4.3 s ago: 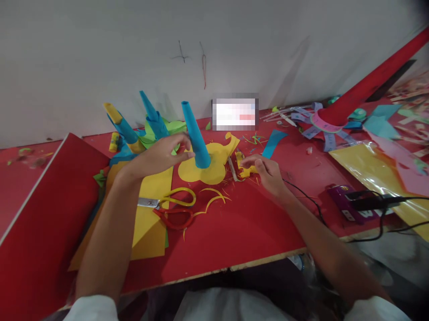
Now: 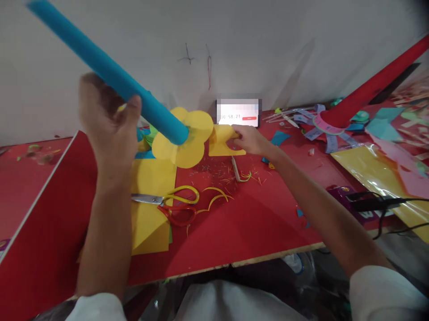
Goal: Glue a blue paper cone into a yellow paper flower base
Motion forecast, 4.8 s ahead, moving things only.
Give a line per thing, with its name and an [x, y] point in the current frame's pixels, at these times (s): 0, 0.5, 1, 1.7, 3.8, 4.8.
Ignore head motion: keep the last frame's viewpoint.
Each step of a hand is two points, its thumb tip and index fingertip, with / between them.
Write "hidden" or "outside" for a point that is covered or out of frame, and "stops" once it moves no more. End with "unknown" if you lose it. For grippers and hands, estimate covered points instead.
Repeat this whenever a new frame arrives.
blue paper cone with yellow flower base: [158, 116] hidden hidden [235, 147] [229, 143] [229, 143]
yellow paper offcut with curved cutout: [222, 142] hidden hidden [189, 155] [170, 145] [205, 200]
scissors with red and yellow handles: [168, 202] [168, 202] [168, 202] [168, 202] [174, 198] [224, 171]

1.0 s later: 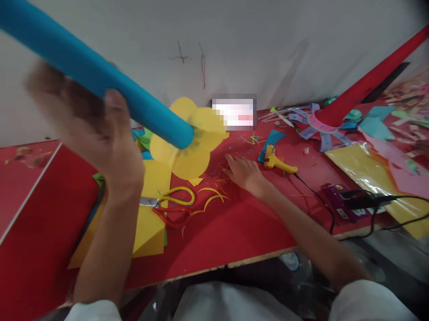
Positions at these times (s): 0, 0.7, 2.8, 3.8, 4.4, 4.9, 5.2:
yellow paper offcut with curved cutout: hidden [183, 157] [163, 147] [200, 201] [200, 174] [205, 166] [203, 169]
scissors with red and yellow handles: [164, 204] [164, 204] [169, 200] [216, 173] [221, 174] [233, 172] [226, 172]
right hand: [227, 168]/[225, 159] [252, 158]/[242, 152] [179, 205]/[177, 197] [209, 189]/[221, 184] [214, 183]/[225, 179] [219, 179]/[231, 178] [216, 181]/[226, 178]

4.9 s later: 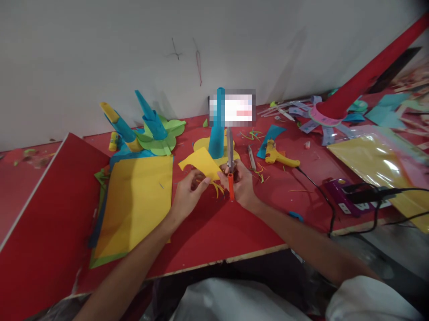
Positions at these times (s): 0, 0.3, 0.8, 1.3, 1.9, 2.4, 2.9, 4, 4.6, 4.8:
yellow paper offcut with curved cutout: [202, 162] [201, 165] [189, 158] [202, 165] [211, 169] [210, 173] [211, 177] [215, 178] [213, 175] [205, 171]
scissors with red and yellow handles: [231, 168] [223, 168] [220, 164] [219, 165] [232, 166] [233, 167] [233, 167] [244, 162] [247, 158] [248, 156]
left hand: [210, 177]/[206, 178] [208, 175]/[197, 182] [196, 168]/[190, 174] [213, 180]/[207, 177] [219, 188]/[214, 177] [215, 182]/[210, 188] [221, 188]/[211, 191] [224, 195]/[215, 200] [220, 188]/[209, 196] [217, 184]/[207, 193]
right hand: [216, 175]/[227, 174] [212, 177]/[223, 174] [209, 178]/[223, 175] [212, 176]/[223, 175] [218, 173]/[228, 172] [215, 173]/[226, 173] [217, 173]/[228, 173] [226, 165]/[237, 167] [223, 166]/[235, 166] [223, 165]/[233, 167]

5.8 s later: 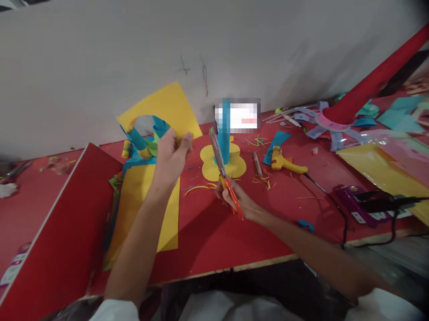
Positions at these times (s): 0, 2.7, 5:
yellow paper offcut with curved cutout: [168, 107] [203, 114] [205, 131]
scissors with red and yellow handles: [223, 175] hidden [241, 169]
left hand: [194, 132]/[186, 146] [223, 133]/[202, 152] [227, 139]/[207, 159]

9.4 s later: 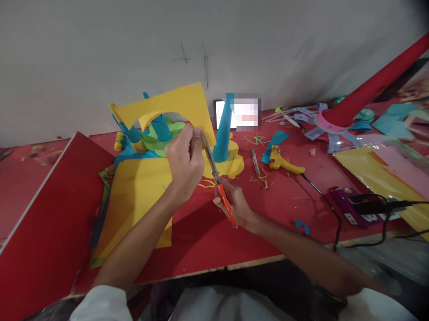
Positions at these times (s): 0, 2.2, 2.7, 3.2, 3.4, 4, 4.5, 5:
yellow paper offcut with curved cutout: [182, 103] [191, 110] [199, 117] [199, 116] [196, 116] [204, 124] [209, 128] [213, 132]
scissors with red and yellow handles: [217, 177] [218, 174] [222, 172] [220, 171] [220, 171] [223, 171] [227, 171] [223, 176]
left hand: [202, 127]/[190, 153] [209, 133]/[198, 155] [213, 137]/[203, 158] [210, 128]/[197, 145] [209, 127]/[195, 146] [217, 134]/[204, 153] [220, 138]/[208, 156] [224, 144]/[214, 160]
right hand: [208, 197]/[221, 197] [212, 190]/[222, 195] [210, 189]/[223, 193] [210, 190]/[224, 193] [209, 191]/[222, 193] [212, 187]/[222, 191] [213, 188]/[222, 190] unknown

